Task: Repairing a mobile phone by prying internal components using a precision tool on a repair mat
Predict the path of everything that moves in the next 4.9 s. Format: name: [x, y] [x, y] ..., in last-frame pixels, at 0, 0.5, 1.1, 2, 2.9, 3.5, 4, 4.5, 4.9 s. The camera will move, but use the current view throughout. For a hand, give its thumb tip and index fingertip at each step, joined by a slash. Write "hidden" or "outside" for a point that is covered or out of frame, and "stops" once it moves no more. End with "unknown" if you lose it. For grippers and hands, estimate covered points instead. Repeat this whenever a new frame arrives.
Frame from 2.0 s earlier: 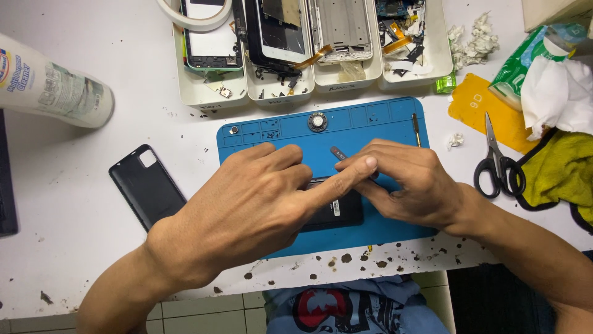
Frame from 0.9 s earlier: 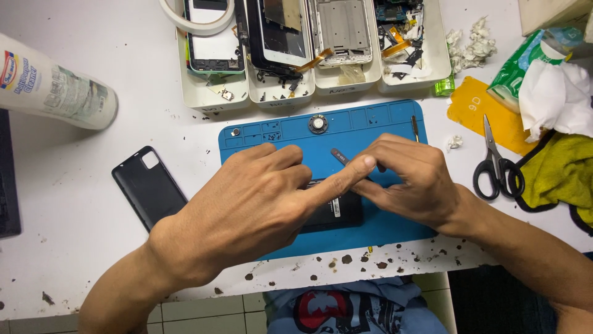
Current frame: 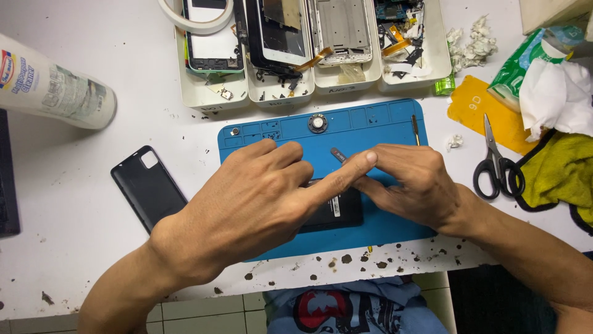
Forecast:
left hand: [290, 174]/[367, 153] [305, 181]/[370, 156] [300, 187]/[369, 169] [290, 187]/[367, 163] [294, 186]/[364, 162] [295, 185]/[364, 160] [287, 188]/[366, 161] [294, 184]/[365, 157] [292, 187]/[364, 158]
right hand: [348, 173]/[350, 166] [349, 171]/[357, 169] [351, 177]/[350, 175] [338, 186]/[355, 168] [347, 176]/[353, 175] [346, 175]/[357, 175] [346, 174]/[358, 170] [340, 190]/[349, 152] [346, 176]/[354, 172]

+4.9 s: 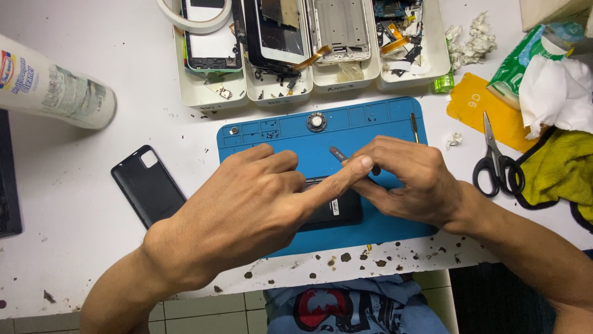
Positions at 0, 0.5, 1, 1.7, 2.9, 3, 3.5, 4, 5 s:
right hand: [344, 174]/[352, 171] [346, 170]/[350, 165] [338, 185]/[340, 152] [346, 172]/[354, 168] [337, 184]/[346, 157] [345, 173]/[355, 167] [336, 190]/[344, 156] [345, 177]/[338, 164] [348, 175]/[342, 171]

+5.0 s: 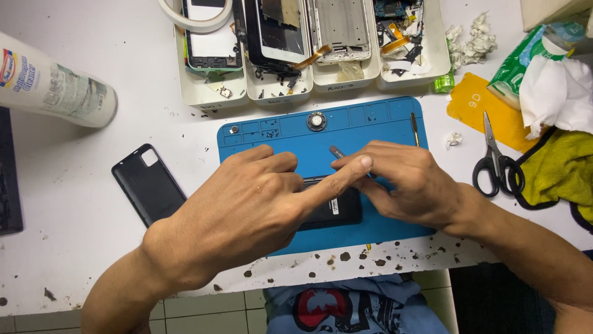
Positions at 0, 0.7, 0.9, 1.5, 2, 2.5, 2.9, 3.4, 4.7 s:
black phone with exposed battery: [325, 205] [325, 205] [325, 205] [325, 205] [318, 201] [313, 199] [318, 213] [318, 212] [311, 202]
silver precision screwdriver: hidden hidden hidden hidden [384, 137] [394, 122] [398, 129] [393, 160] [386, 128]
left hand: [289, 188]/[361, 160] [285, 185]/[364, 158] [289, 188]/[365, 158] [292, 186]/[360, 155] [284, 169]/[369, 137] [312, 227]/[303, 180] [313, 232]/[306, 198] [313, 232]/[306, 198] [311, 232]/[306, 179]
right hand: [348, 175]/[341, 171] [341, 186]/[345, 153] [343, 173]/[352, 171] [344, 177]/[343, 168] [355, 161]/[362, 147] [372, 141]/[373, 130] [378, 148]/[377, 137] [367, 187]/[375, 167] [369, 144]/[367, 134]

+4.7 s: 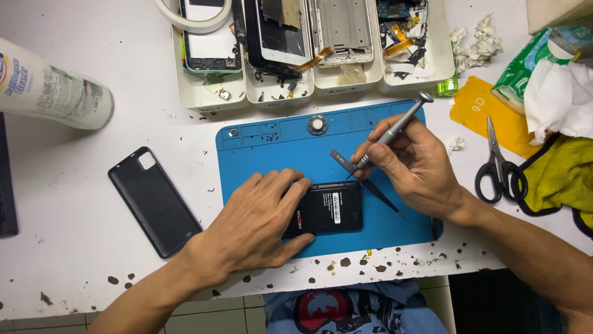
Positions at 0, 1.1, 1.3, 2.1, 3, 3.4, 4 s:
black phone with exposed battery: [312, 209] [309, 211] [309, 211] [309, 210] [308, 211] [308, 211] [305, 218]
silver precision screwdriver: [389, 135] [347, 157] [347, 158] [338, 168] [335, 182] [333, 181] [329, 183]
left hand: [312, 238]/[307, 185] [305, 240]/[302, 186] [305, 240]/[302, 186] [306, 240]/[303, 186] [305, 240]/[304, 186] [306, 240]/[303, 187] [297, 216]/[299, 170]
right hand: [372, 151]/[370, 140] [326, 177]/[329, 164] [326, 180]/[327, 166] [318, 185]/[324, 168] [316, 194]/[318, 184] stops

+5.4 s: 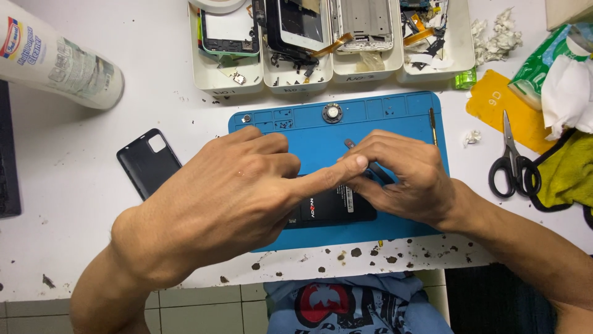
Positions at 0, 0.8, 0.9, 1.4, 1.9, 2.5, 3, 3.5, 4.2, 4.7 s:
right hand: [336, 171]/[350, 166] [337, 171]/[348, 166] [338, 172]/[347, 167] [336, 173]/[350, 161] [337, 171]/[338, 169] [337, 171]/[348, 166] [331, 182]/[338, 154] [335, 171]/[341, 168] [336, 173]/[350, 166] [337, 170]/[340, 166]

